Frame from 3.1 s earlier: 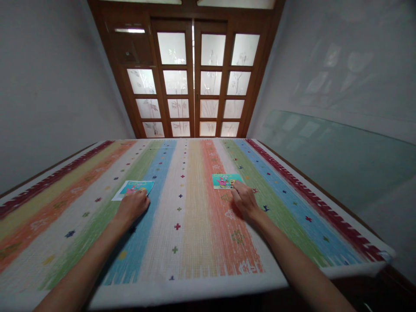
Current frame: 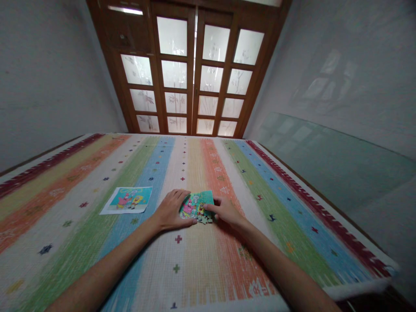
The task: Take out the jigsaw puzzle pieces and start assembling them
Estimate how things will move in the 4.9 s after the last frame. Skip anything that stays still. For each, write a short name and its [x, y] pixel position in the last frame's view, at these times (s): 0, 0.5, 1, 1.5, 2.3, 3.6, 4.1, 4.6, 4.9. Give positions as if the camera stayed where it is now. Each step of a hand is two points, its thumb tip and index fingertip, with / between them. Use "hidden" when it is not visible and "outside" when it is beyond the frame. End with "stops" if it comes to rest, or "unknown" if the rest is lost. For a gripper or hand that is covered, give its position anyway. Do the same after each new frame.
turquoise cartoon jigsaw puzzle: [198, 206] [197, 206] [196, 204] [199, 205] [199, 206] [203, 204] stops
left hand: [195, 221]/[193, 196] [198, 223]/[194, 196] [193, 216]/[186, 183] [190, 207]/[188, 192] [189, 199]/[185, 188] [193, 211]/[193, 195] [193, 209]/[193, 194] [196, 218]/[192, 184] [197, 209]/[198, 197]
right hand: [203, 207]/[201, 204] [198, 209]/[199, 200] [201, 207]/[201, 198] [204, 208]/[205, 198] [205, 208]/[206, 199] [207, 204]/[209, 198] [207, 206]/[210, 200] [207, 200]/[208, 196] [207, 198]/[207, 196]

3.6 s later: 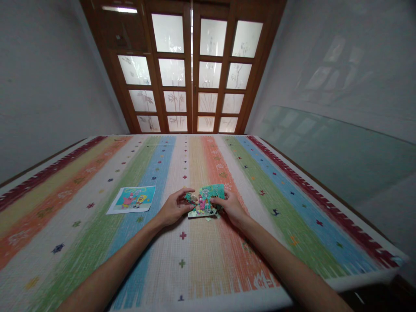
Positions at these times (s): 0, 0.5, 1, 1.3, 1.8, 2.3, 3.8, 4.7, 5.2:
left hand: [196, 208]/[196, 193] [196, 206]/[196, 192] [200, 215]/[194, 182] [200, 206]/[201, 194] [201, 200]/[199, 188] [201, 204]/[201, 193] [200, 202]/[200, 190] [197, 202]/[201, 199] [193, 197]/[199, 192]

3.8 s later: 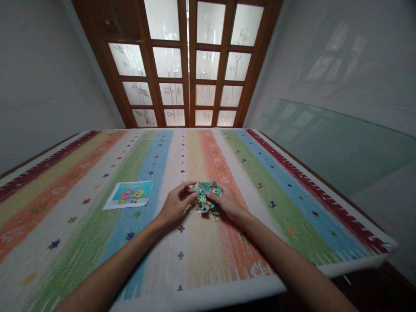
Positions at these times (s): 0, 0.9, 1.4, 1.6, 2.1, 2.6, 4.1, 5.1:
turquoise cartoon jigsaw puzzle: [205, 197] [204, 201] [202, 200] [202, 201] [202, 200] [201, 201] [199, 201] [196, 201]
left hand: [197, 196]/[197, 184] [194, 195]/[199, 193] [191, 191]/[196, 186] [190, 190]/[194, 186] [193, 193]/[194, 189] [198, 195]/[193, 188] [190, 189]/[193, 192] [185, 205]/[179, 204]
right hand: [204, 193]/[205, 189] [205, 188]/[205, 189] [203, 197]/[206, 189] [204, 194]/[207, 188] [205, 194]/[206, 190] [202, 196]/[201, 201] [206, 196]/[202, 199] [211, 209]/[211, 208]

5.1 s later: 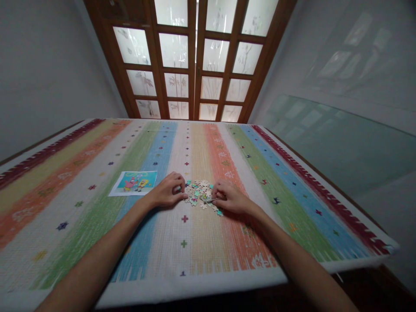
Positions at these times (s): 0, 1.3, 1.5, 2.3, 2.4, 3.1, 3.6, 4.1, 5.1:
left hand: [189, 196]/[183, 195] [184, 187]/[184, 187] [183, 183]/[186, 183] [199, 193]/[202, 192] [198, 192]/[201, 193] [199, 193]/[202, 190] [201, 197]/[204, 196] [194, 191]/[200, 189] [199, 196]/[202, 197]
right hand: [214, 202]/[214, 201] [212, 188]/[212, 192] [211, 188]/[211, 193] [204, 193]/[205, 201] [204, 193]/[206, 201] [206, 196]/[204, 201] [206, 196]/[201, 195] [213, 194]/[205, 195] [212, 192]/[212, 197]

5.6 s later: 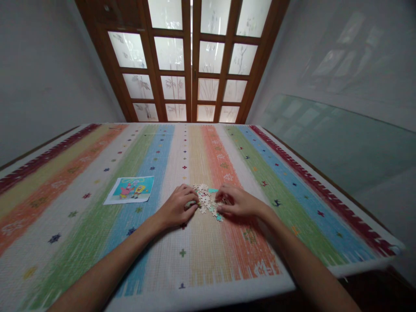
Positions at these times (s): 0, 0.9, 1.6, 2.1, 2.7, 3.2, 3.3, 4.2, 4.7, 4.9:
left hand: [198, 205]/[199, 207] [194, 201]/[196, 200] [197, 201]/[199, 202] [200, 204]/[204, 206] [201, 206]/[205, 206] [206, 205]/[208, 202] [207, 206]/[208, 207] [201, 203]/[206, 204] [203, 204]/[208, 204] [209, 211]/[210, 209]
right hand: [218, 209]/[217, 203] [222, 199]/[218, 201] [217, 194]/[216, 193] [222, 196]/[221, 195] [220, 198]/[221, 197] [211, 203]/[213, 195] [206, 209]/[208, 200] [222, 199]/[216, 199] [225, 205]/[228, 205] [218, 207]/[218, 203]

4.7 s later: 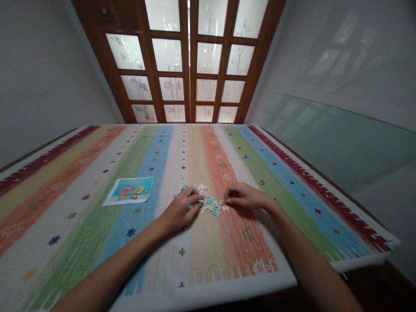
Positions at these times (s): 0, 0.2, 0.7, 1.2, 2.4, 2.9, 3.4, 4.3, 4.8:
turquoise cartoon jigsaw puzzle: [206, 200] [205, 199] [205, 199] [204, 201] [194, 196] [197, 197] [196, 197] [198, 198] [199, 200]
left hand: [201, 204]/[207, 203] [208, 210]/[209, 208] [206, 206]/[205, 212] [195, 198]/[197, 201] [183, 192]/[185, 193] [192, 202]/[193, 194] [188, 196]/[188, 196] [189, 191]/[193, 187] [189, 189]/[189, 190]
right hand: [223, 204]/[226, 204] [217, 206]/[217, 202] [211, 203]/[209, 203] [220, 204]/[215, 200] [201, 212]/[196, 207] [204, 206]/[198, 196] [204, 203]/[199, 193] [204, 198]/[201, 179] [206, 192]/[202, 182]

